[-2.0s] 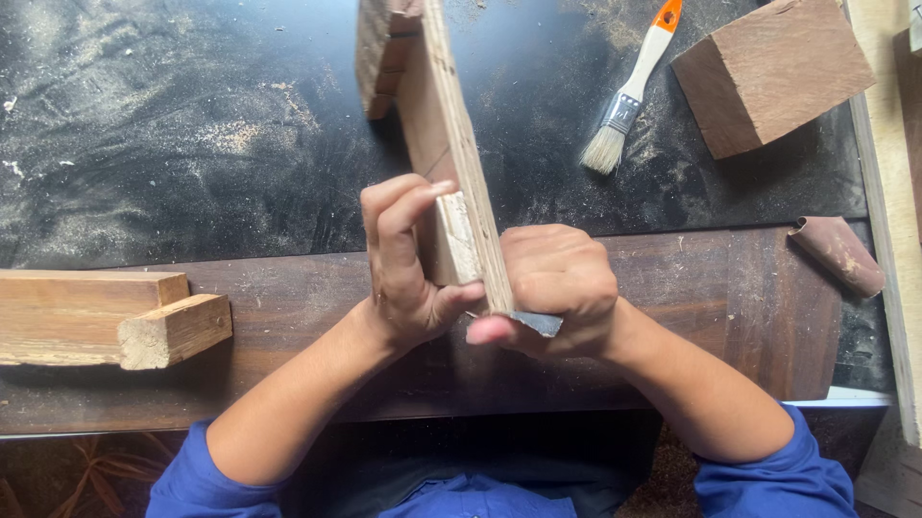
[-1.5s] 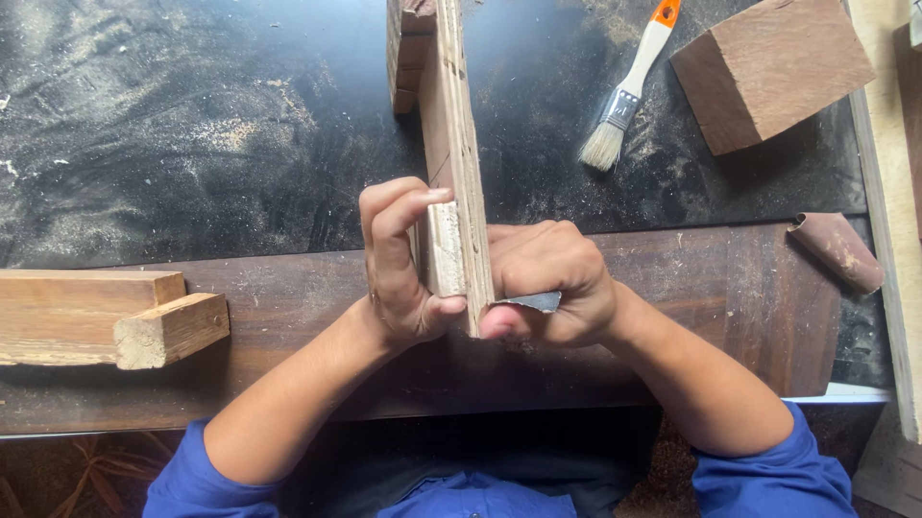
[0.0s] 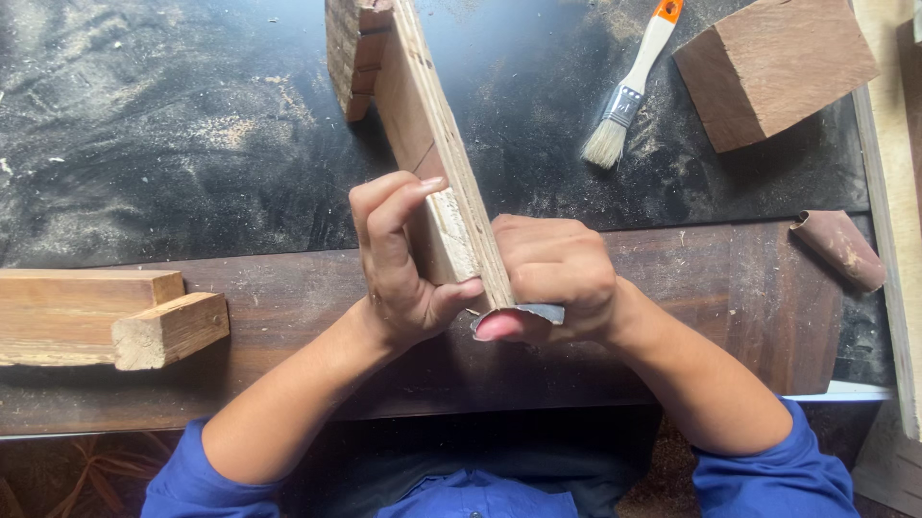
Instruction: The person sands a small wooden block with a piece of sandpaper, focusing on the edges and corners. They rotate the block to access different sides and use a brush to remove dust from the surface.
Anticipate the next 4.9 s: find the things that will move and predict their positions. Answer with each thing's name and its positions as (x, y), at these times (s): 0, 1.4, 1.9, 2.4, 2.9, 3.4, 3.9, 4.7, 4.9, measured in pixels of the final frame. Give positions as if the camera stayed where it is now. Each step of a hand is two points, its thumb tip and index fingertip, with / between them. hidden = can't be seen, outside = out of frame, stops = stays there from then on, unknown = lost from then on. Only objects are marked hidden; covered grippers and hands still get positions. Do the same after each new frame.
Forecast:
nailed plywood and wood block assembly: (432, 137) (427, 139) (438, 143) (422, 141) (412, 132) (444, 93) (449, 94) (452, 158) (444, 159)
yellow-backed piece of sandpaper: (527, 312) (531, 299) (508, 318) (503, 308) (520, 259) (522, 221) (587, 181) (551, 288) (545, 290)
left hand: (485, 290)/(426, 185) (477, 289)/(421, 182) (488, 303)/(432, 186) (457, 296)/(412, 181) (385, 268)/(374, 168) (439, 171)/(425, 131) (486, 241)/(469, 117) (515, 321)/(495, 188) (521, 328)/(475, 198)
right hand: (475, 346)/(500, 306) (520, 267)/(530, 295) (522, 288)/(524, 313) (492, 336)/(492, 319) (545, 237)/(537, 268) (529, 188)/(536, 182) (609, 136)/(607, 146) (539, 308)/(556, 277) (537, 303)/(549, 279)

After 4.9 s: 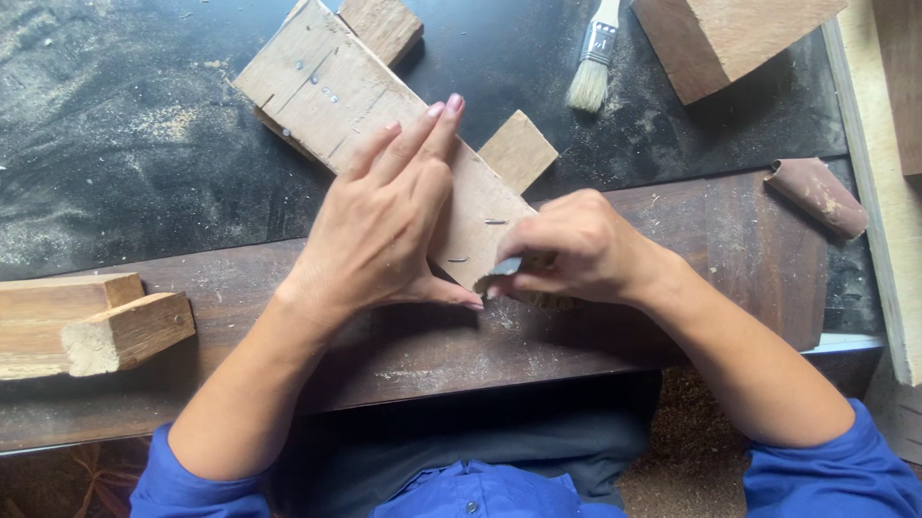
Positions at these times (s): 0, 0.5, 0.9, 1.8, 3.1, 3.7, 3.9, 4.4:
nailed plywood and wood block assembly: (386, 141) (341, 199) (337, 204) (354, 216) (366, 224) (366, 221) (364, 206) (368, 222)
yellow-backed piece of sandpaper: (509, 270) (519, 158) (543, 158) (542, 132) (510, 164) (514, 175) (514, 203) (514, 171)
left hand: (486, 312)/(425, 180) (504, 268)/(422, 127) (492, 255)/(428, 130) (495, 260)/(440, 141) (504, 276)/(454, 159) (498, 290)/(459, 168) (486, 297)/(471, 171) (502, 273)/(455, 156)
right hand: (502, 285)/(511, 259) (536, 165)/(556, 77) (565, 178)/(535, 103) (544, 142)/(547, 96) (524, 187)/(505, 141) (534, 196)/(504, 157) (540, 223)/(496, 179) (527, 196)/(515, 143)

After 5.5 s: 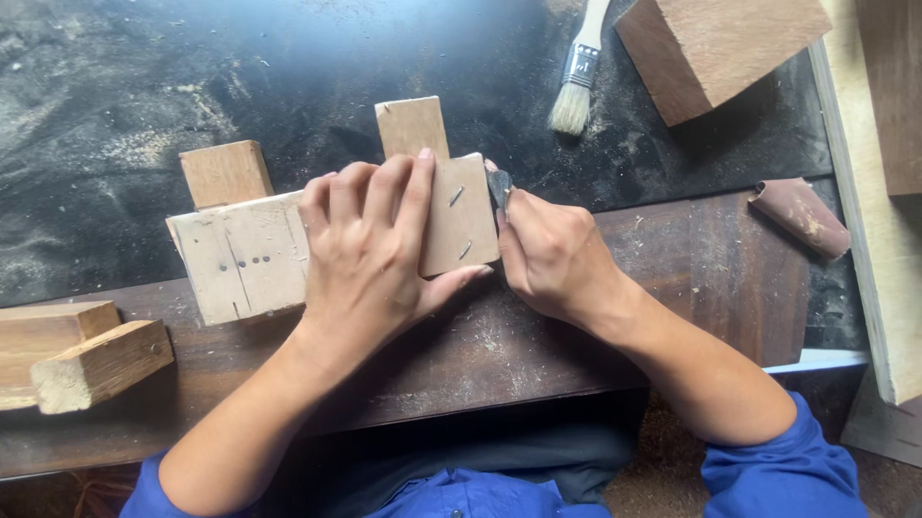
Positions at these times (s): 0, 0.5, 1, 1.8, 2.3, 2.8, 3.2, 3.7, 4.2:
nailed plywood and wood block assembly: (334, 237) (330, 232) (321, 220) (430, 215) stops
yellow-backed piece of sandpaper: (500, 190) (492, 198) (531, 187) (579, 123) (534, 157) (496, 213) (516, 163) (485, 210) (469, 220)
left hand: (482, 273)/(415, 158) (474, 270)/(415, 152) (467, 241)/(368, 111) (441, 239)/(418, 203) (445, 224)/(396, 221) (449, 222)/(411, 150) (461, 236)/(441, 139) (451, 224)/(437, 132) (440, 219)/(427, 130)
right hand: (509, 220)/(509, 218) (509, 221)/(490, 165) (516, 196)/(507, 155) (542, 137)/(579, 87) (539, 179)/(542, 120) (487, 271)/(489, 172) (522, 196)/(515, 127) (491, 229)/(492, 181) (478, 243)/(467, 198)

